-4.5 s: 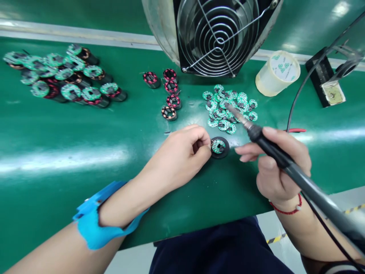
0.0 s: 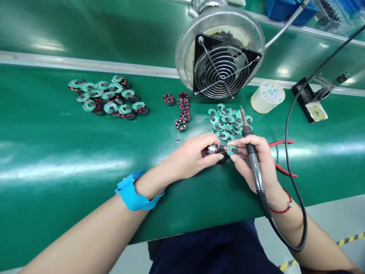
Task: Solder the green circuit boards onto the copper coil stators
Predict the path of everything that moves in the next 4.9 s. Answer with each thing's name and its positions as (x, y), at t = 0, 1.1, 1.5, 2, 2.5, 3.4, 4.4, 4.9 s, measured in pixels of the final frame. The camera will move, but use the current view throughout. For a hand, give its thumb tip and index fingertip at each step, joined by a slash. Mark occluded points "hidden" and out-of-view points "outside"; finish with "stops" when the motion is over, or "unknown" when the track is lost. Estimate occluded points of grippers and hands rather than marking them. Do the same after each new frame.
soldering iron: (253, 158) (243, 166) (247, 166) (243, 165) (236, 169) (239, 173) (235, 169) (238, 165)
stator with green board attached: (222, 150) (204, 135) (140, 114) stops
copper coil stator: (181, 125) (181, 125) (181, 125) (194, 132) (203, 141) (225, 162) (222, 157) (226, 153)
left hand: (222, 154)/(221, 153) (201, 138)/(204, 132) (141, 115)/(142, 108) (199, 135)/(194, 135) (227, 154)/(221, 159) (223, 151)/(213, 161) (218, 156)/(207, 166) (209, 146)/(200, 156)
right hand: (230, 158)/(240, 143) (227, 161)/(224, 145) (233, 162)/(229, 147) (230, 160)/(224, 145) (226, 162)/(219, 149) (227, 167)/(218, 153) (223, 163)/(216, 150) (225, 159)/(218, 146)

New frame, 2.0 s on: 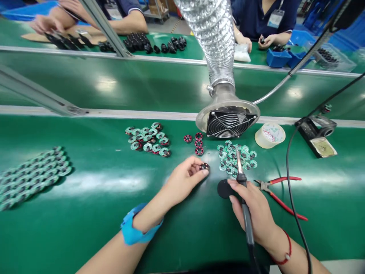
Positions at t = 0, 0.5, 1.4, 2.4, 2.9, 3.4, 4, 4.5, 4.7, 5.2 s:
soldering iron: (245, 204) (239, 207) (242, 213) (239, 207) (242, 202) (252, 190) (256, 195) (255, 195) stops
copper coil stator: (204, 167) (211, 177) (229, 200) (227, 193) (231, 189) (226, 188) stops
green ring circuit board: hidden hidden hidden hidden hidden hidden (220, 161) (213, 165) (213, 165) (206, 168)
left hand: (208, 170)/(205, 169) (231, 190)/(226, 195) (227, 189)/(219, 197) (223, 193)/(214, 201) (216, 183)/(208, 191) (219, 168)/(219, 164) (221, 161)/(217, 163) (215, 160)/(211, 165) (213, 161)/(209, 165) (206, 164)/(202, 168)
right hand: (234, 196)/(228, 183) (230, 198)/(224, 187) (231, 203)/(223, 191) (227, 199)/(222, 186) (230, 194)/(224, 182) (239, 189)/(236, 173) (245, 188)/(241, 175) (245, 188)/(238, 176) stops

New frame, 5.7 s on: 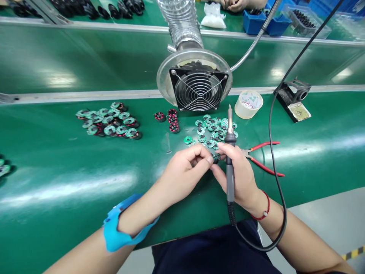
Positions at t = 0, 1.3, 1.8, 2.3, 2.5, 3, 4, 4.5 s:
soldering iron: (230, 164) (219, 169) (218, 164) (217, 165) (216, 170) (242, 174) (224, 169) (218, 167)
green ring circuit board: (215, 158) (206, 161) stops
left hand: (213, 158)/(209, 167) (196, 162)/(200, 159) (201, 159)/(203, 163) (202, 157)/(202, 162) (200, 157)/(201, 162) (198, 158)/(198, 163) stops
right hand: (213, 164)/(214, 144) (210, 165)/(198, 151) (208, 165)/(200, 146) (208, 160)/(198, 148) (207, 164)/(197, 153) (227, 176)/(221, 161) unknown

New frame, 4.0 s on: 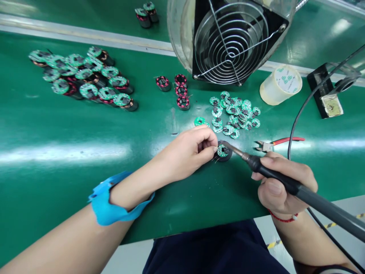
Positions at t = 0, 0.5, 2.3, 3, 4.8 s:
soldering iron: (254, 168) (242, 163) (287, 179) (250, 162) (283, 170)

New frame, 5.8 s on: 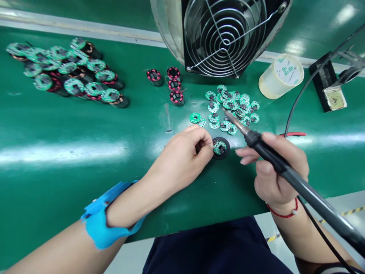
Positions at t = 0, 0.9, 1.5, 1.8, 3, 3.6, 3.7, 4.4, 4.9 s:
soldering iron: (284, 168) (248, 162) (255, 168) (244, 169) (252, 165) (251, 164) (251, 164) (241, 164) (248, 158)
copper coil stator: (220, 148) (217, 149) (225, 153) (224, 154) (220, 152) (219, 152) (219, 153) (219, 154) (217, 155)
green ring circuit board: (220, 148) (228, 149) (230, 155) (223, 154) (222, 156) (221, 156) stops
left hand: (209, 145)/(209, 152) (219, 151)/(224, 146) (224, 144)/(231, 141) (226, 147)/(236, 144) (221, 156)/(224, 137) (222, 155)/(224, 146) (223, 155)/(226, 148) (216, 157)/(222, 154) (218, 158)/(225, 150)
right hand: (255, 166)/(258, 135) (228, 157)/(228, 137) (232, 161)/(232, 147) (225, 160)/(218, 142) (230, 157)/(233, 139) (230, 156)/(231, 138) (231, 156)/(232, 138) (226, 158)/(218, 140) (228, 156)/(226, 135)

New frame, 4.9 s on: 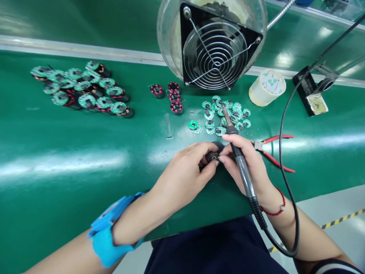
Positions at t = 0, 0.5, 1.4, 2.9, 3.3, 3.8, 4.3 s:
soldering iron: (240, 158) (253, 158) (281, 132) (246, 160) (245, 160) (237, 165) (235, 157)
copper coil stator: (213, 157) (206, 149) hidden (134, 114) stops
green ring circuit board: (215, 159) (209, 152) hidden (131, 112) stops
pink coil stator: (157, 91) (157, 91) (160, 91) (226, 151) (225, 153) (219, 156) (216, 151)
left hand: (214, 160)/(220, 153) (206, 149)/(212, 144) (162, 97)/(163, 85) (219, 146)/(213, 151) (213, 138)/(208, 152) (211, 142)/(205, 149) (195, 130)/(195, 124)
right hand: (223, 158)/(220, 138) (234, 153)/(234, 136) (267, 119)/(271, 106) (222, 158)/(231, 135) (220, 161)/(228, 137) (218, 163)/(216, 145) (217, 158)/(216, 136)

